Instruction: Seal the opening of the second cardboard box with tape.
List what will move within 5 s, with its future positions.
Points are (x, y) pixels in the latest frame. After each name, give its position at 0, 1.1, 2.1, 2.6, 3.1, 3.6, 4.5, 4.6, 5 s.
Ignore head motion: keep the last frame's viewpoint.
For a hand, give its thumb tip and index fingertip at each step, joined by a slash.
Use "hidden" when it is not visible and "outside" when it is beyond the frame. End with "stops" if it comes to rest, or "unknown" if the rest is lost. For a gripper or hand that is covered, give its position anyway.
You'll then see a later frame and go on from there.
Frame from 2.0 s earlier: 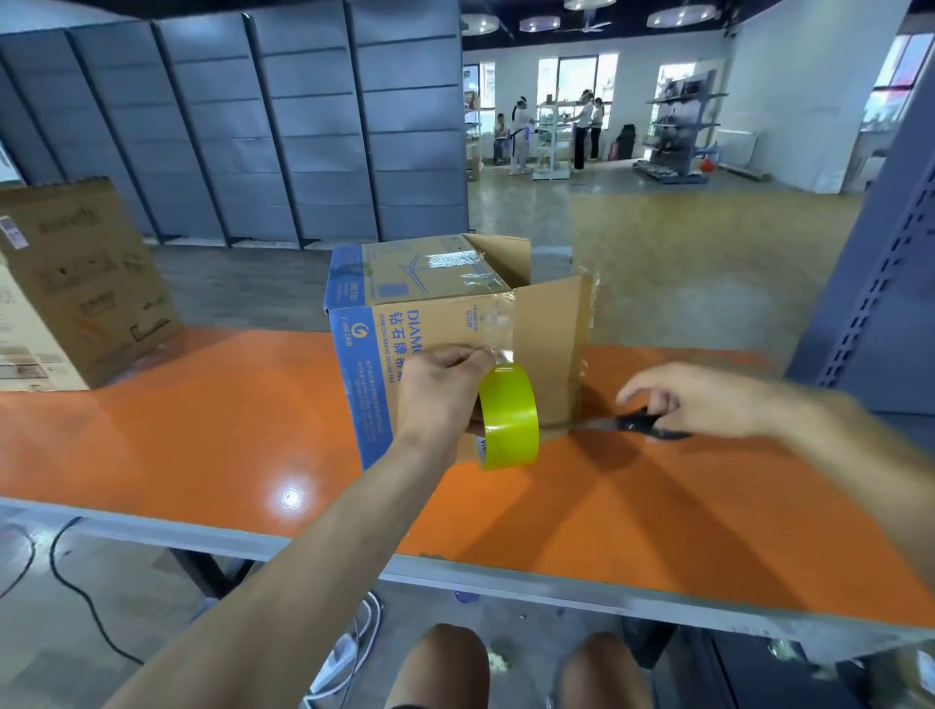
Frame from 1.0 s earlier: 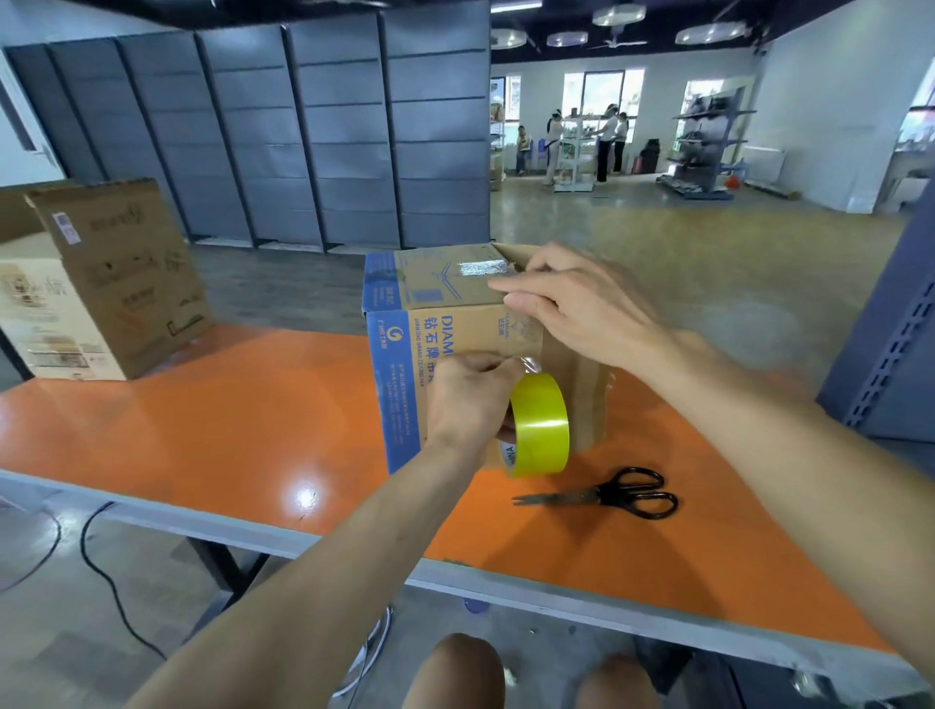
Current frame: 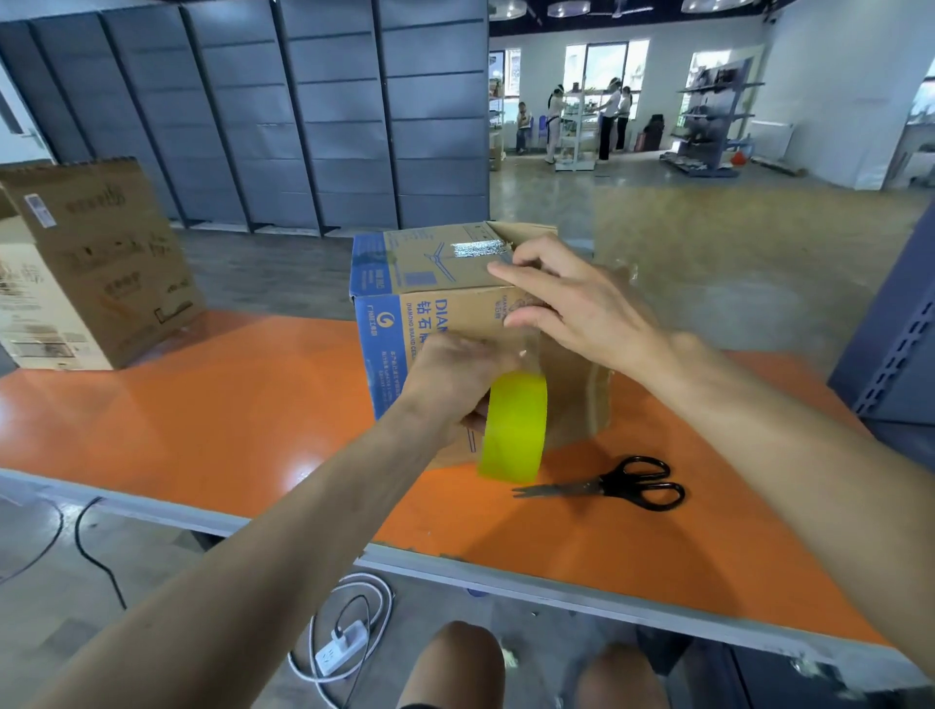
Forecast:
yellow tape roll: (514, 425) (441, 428) (426, 407) (479, 397) (473, 411) (473, 371) stops
left hand: (529, 367)/(515, 375) (445, 359)/(455, 360) (429, 337)/(440, 337) (463, 312)/(481, 330) (470, 239)/(476, 256) (478, 216)/(453, 247) (475, 242)/(453, 251) (471, 243)/(433, 217) (492, 267)/(493, 279)
right hand: (506, 313)/(493, 266) (506, 341)/(505, 265) (533, 326)/(525, 247) (456, 412)/(505, 317) (470, 346)/(500, 313) (461, 327)/(496, 288) (459, 318)/(493, 291) (470, 322)/(498, 290) (477, 325)/(499, 288)

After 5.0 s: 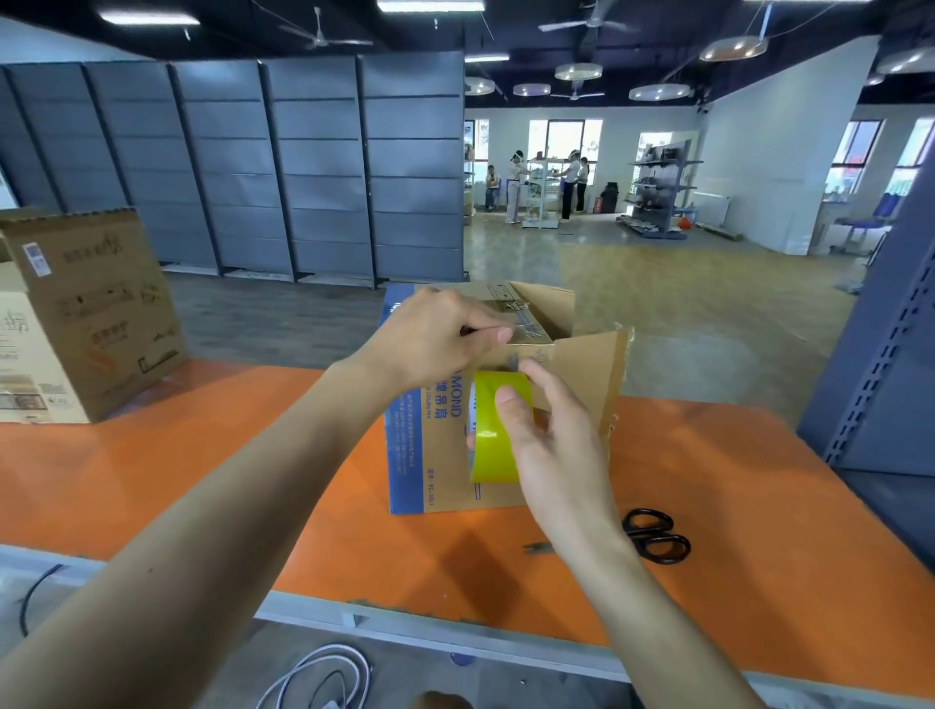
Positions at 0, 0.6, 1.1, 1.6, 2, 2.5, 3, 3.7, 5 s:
yellow tape roll: (497, 427) (502, 428) (501, 467) (501, 467) (503, 468) (502, 468) (492, 465) (490, 463) (459, 491)
black-handled scissors: (628, 539) (628, 539) (628, 539) (628, 539) (617, 545) (641, 440) (622, 386) (638, 453) (596, 545)
left hand: (511, 331)/(508, 341) (486, 343)/(465, 392) (477, 328)/(481, 340) (493, 394)/(448, 320) (494, 408)/(451, 383) (503, 391)/(500, 406) (498, 383)/(487, 408) (497, 383)/(486, 410) (479, 411)/(473, 428)
right hand: (505, 386)/(519, 350) (504, 418)/(511, 376) (503, 421)/(538, 484) (553, 455)/(538, 474) (664, 548)/(617, 528) (672, 456)/(646, 436) (639, 411)/(615, 393) (674, 465)/(638, 445) (492, 351)/(489, 332)

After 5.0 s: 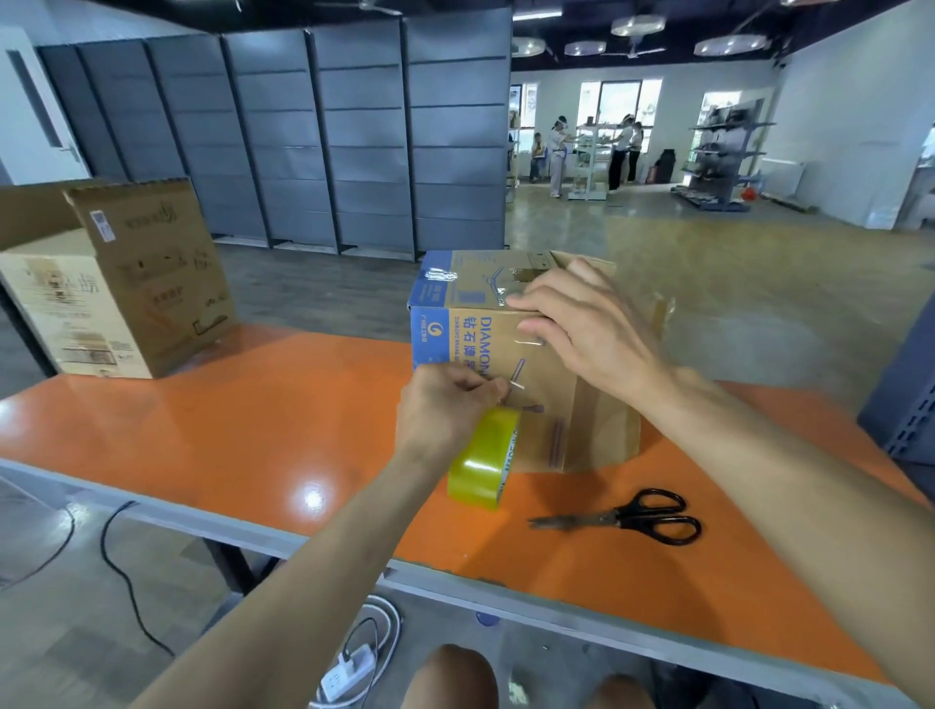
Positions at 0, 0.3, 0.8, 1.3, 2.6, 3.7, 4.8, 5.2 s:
yellow tape roll: (484, 458) (473, 454) (485, 444) (501, 401) (478, 395) (480, 399) (487, 435) (488, 436)
left hand: (507, 380)/(500, 396) (498, 373)/(488, 389) (495, 362)/(486, 385) (495, 322)/(497, 335) (486, 266)/(476, 281) (489, 283)/(507, 287) (479, 375)/(463, 364) (479, 381)/(466, 368)
right hand: (522, 320)/(520, 300) (509, 356)/(525, 304) (512, 343)/(525, 283) (486, 386)/(529, 319) (484, 329)/(500, 329) (479, 367)/(503, 339) (538, 413)/(517, 397) (653, 520)/(607, 499)

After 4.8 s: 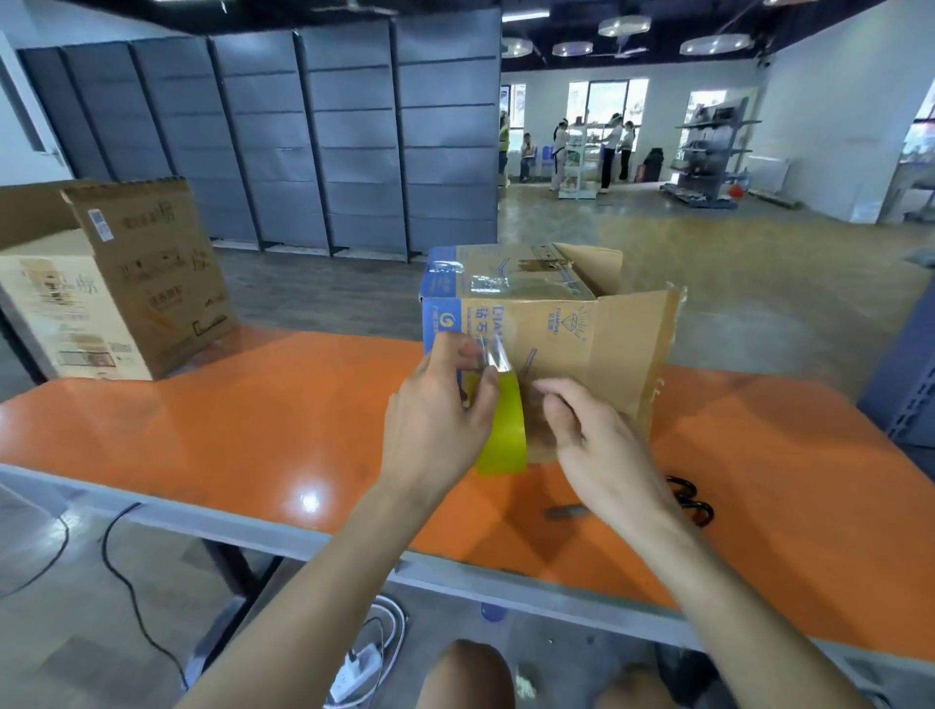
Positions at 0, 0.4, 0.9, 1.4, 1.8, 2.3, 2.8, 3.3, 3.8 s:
yellow tape roll: (501, 424) (502, 425) (498, 424) (499, 423) (504, 427) (498, 427) (497, 425) (493, 428) (459, 458)
black-handled scissors: (650, 504) (636, 502) (641, 467) (619, 354) (603, 336) (596, 336) (608, 487) (598, 480) (598, 480)
left hand: (492, 363)/(476, 353) (491, 370)/(478, 358) (488, 354)/(492, 363) (496, 332)/(482, 371) (493, 335)/(485, 366) (496, 337)/(481, 366) (495, 336)/(479, 367) (493, 339)/(482, 366) (470, 371)/(458, 395)
right hand: (551, 401)/(528, 386) (665, 505)/(618, 486) (681, 471)/(648, 454) (653, 379)/(618, 360) (631, 364)/(600, 346) (623, 365)/(598, 346) (636, 492)/(616, 484) (502, 284)/(488, 274) (486, 302)/(493, 283)

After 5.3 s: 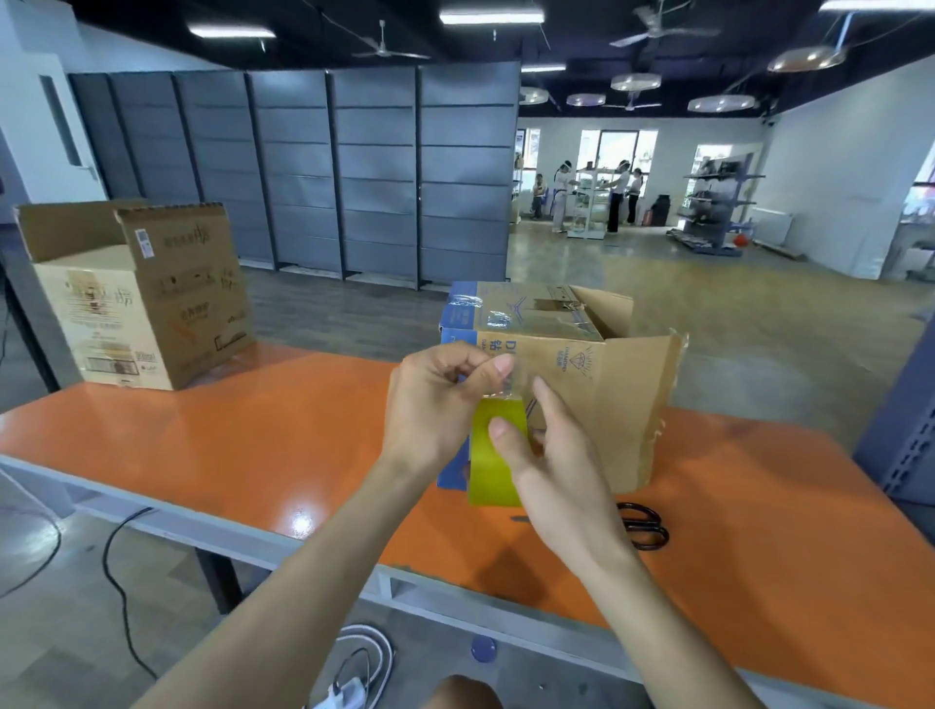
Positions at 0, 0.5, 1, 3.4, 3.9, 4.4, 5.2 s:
yellow tape roll: (497, 452) (472, 411) (469, 413) (473, 415) (473, 415) (470, 415) (466, 421)
black-handled scissors: (622, 523) (622, 523) (622, 523) (613, 521) (619, 530) (609, 417) (571, 362)
left hand: (507, 354)/(502, 382) (494, 286)/(480, 310) (490, 294)/(474, 318) (472, 355)/(472, 375) (475, 352)/(480, 366) (474, 353)/(480, 370) (477, 363)/(478, 373)
right hand: (493, 417)/(526, 362) (488, 352)/(492, 341) (482, 359)/(485, 346) (643, 521)/(605, 498) (653, 540)/(627, 522) (636, 448)/(608, 429) (591, 386)/(566, 365)

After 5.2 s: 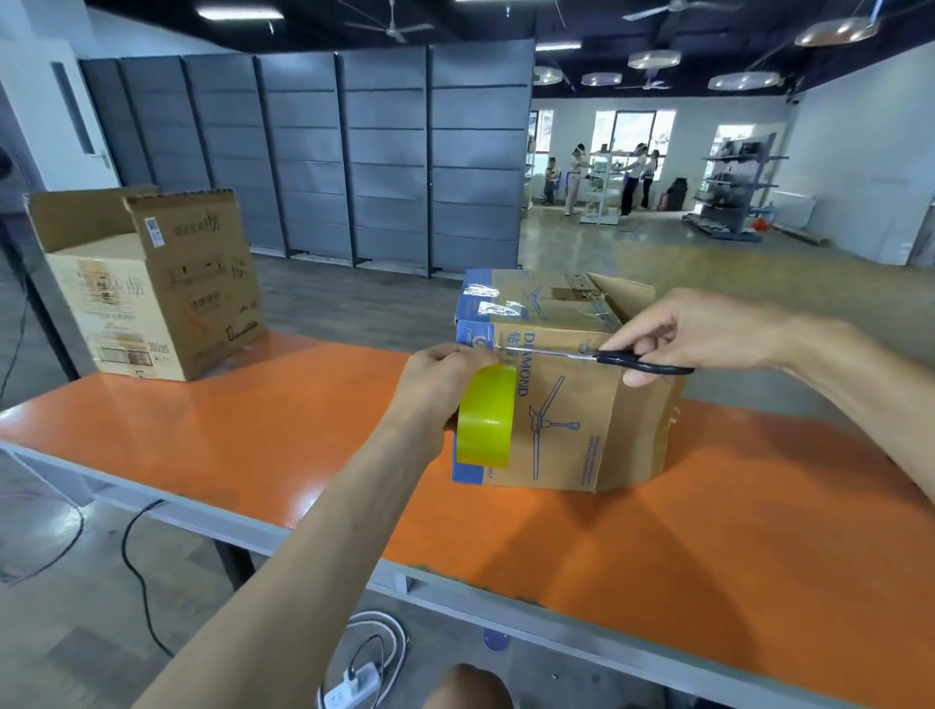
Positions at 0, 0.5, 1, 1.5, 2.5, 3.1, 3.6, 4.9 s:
yellow tape roll: (485, 417) (483, 414) (480, 412) (449, 442) (496, 447) (490, 420) (499, 409) (486, 397)
black-handled scissors: (599, 357) (591, 430) (582, 519) stops

